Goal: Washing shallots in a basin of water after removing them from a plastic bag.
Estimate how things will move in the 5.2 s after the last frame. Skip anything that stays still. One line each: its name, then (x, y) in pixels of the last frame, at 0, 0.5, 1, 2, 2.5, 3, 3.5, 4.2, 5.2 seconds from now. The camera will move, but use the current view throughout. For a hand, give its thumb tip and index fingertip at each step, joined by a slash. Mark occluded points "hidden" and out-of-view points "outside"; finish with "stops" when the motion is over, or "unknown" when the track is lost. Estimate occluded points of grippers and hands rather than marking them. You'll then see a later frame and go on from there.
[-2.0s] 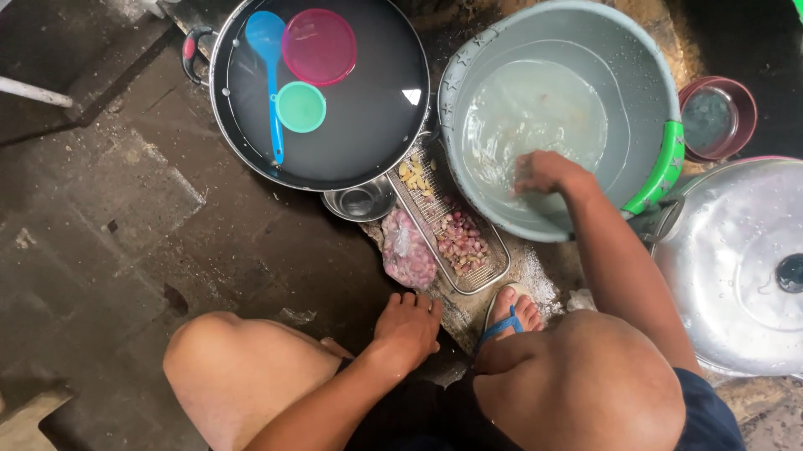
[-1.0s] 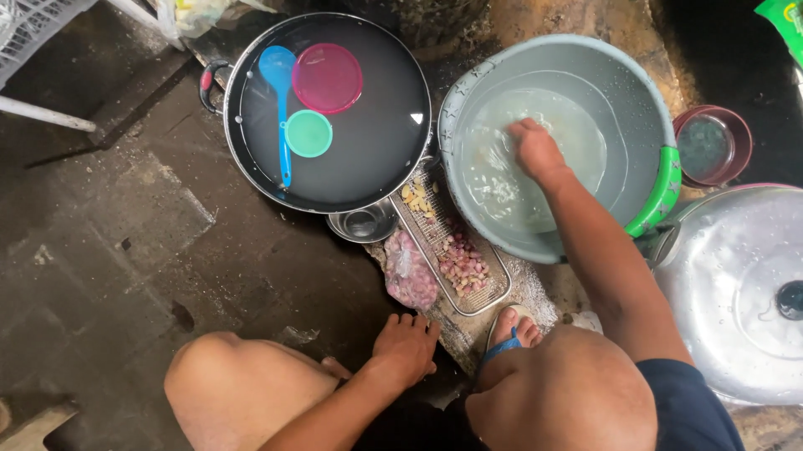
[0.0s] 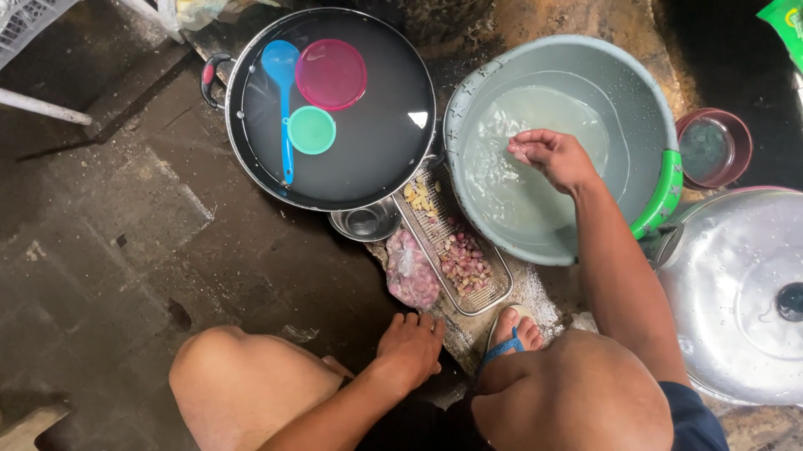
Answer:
right hand: (527, 152)/(519, 142) (524, 170)/(521, 168) (526, 179)/(522, 173) (517, 165)/(514, 159) (519, 172)/(520, 176) (526, 170)/(525, 164) (511, 205)/(516, 198) (515, 201)/(494, 207) (509, 196)/(505, 186)

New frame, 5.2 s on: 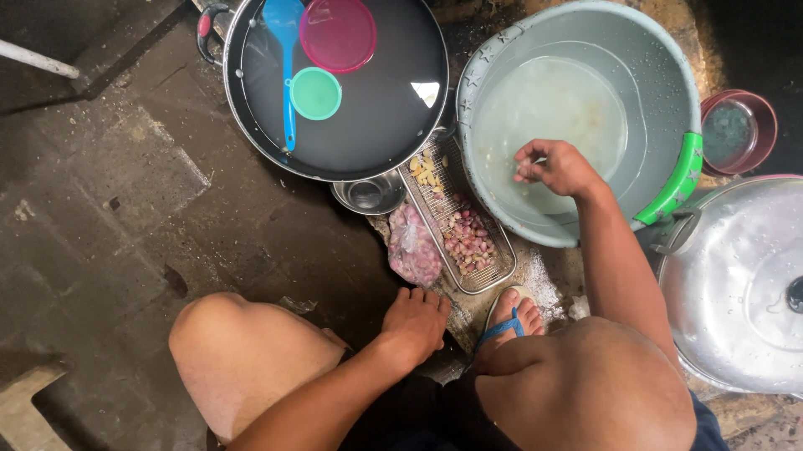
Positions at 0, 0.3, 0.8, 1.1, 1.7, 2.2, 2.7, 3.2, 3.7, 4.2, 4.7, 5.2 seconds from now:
left hand: (438, 340)/(441, 299) (439, 340)/(441, 299) (440, 341)/(441, 299) (440, 341)/(442, 299) (440, 342)/(442, 300) (439, 342)/(442, 300) (437, 341)/(438, 299) (436, 339)/(430, 298) (437, 342)/(434, 296) (437, 342)/(432, 299) (435, 337)/(436, 294) (403, 254)/(407, 225)
right hand: (522, 171)/(517, 161) (527, 161)/(527, 151) (532, 173)/(530, 169) (538, 168)/(533, 166) (545, 165)/(537, 162) (559, 150)/(548, 146) (546, 134)/(541, 129) (528, 129)/(528, 130) (541, 142)/(542, 132) (553, 159)/(564, 144) (496, 246)/(491, 238) (557, 192)/(561, 182)

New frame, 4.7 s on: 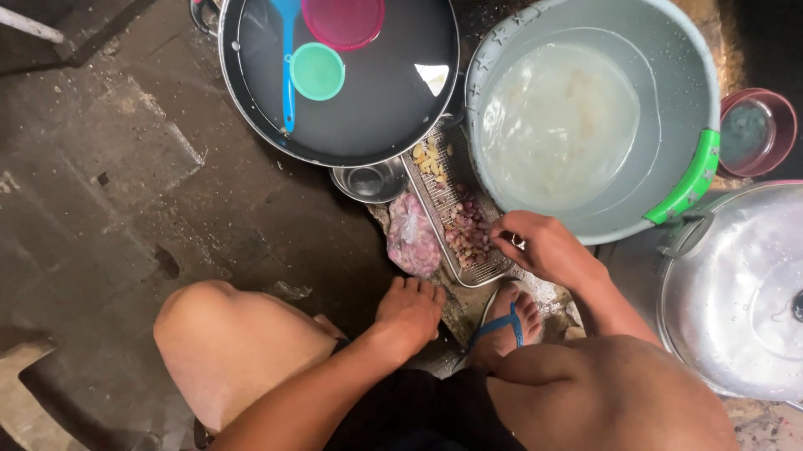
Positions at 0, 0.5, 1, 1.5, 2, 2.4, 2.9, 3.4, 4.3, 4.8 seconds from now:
clear plastic bag of shallots: (413, 237) (413, 237) (420, 237) (412, 230) (417, 228) (408, 220) stops
left hand: (432, 328)/(435, 285) (403, 243)/(408, 214) (400, 242)/(407, 248) (404, 245)/(404, 258) (412, 242)/(420, 225) (412, 250)/(412, 209) (399, 261)/(396, 222) (400, 265)/(396, 227) (394, 253)/(385, 217) (398, 256)/(389, 218)
right hand: (500, 240)/(496, 232) (566, 186)/(571, 175) (541, 186)/(543, 162) (546, 182)/(557, 145) (546, 172)/(549, 165) (549, 89)/(582, 60) (493, 127)/(511, 76) (512, 176)/(496, 157) (523, 173)/(503, 158) (527, 160)/(528, 159)

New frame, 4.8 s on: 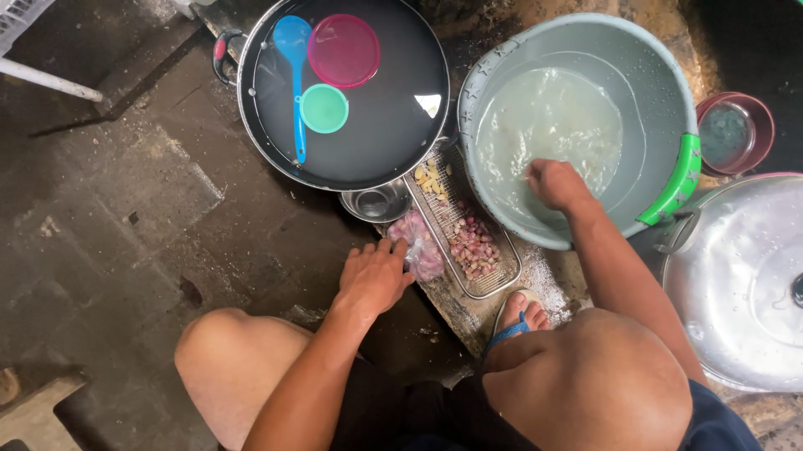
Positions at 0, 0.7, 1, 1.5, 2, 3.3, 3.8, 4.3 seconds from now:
grey plastic basin with green handle: (578, 132) (578, 132) (578, 132) (578, 132) (583, 116) hidden hidden (665, 72)
left hand: (410, 275)/(399, 240) (390, 253)/(378, 222) (394, 256)/(383, 225) (397, 261)/(388, 231) (407, 267)/(397, 235) stops
right hand: (529, 180)/(530, 179) (554, 181)/(544, 163) (551, 171)/(555, 173) (572, 181)/(571, 171) (546, 229)/(540, 214) unknown

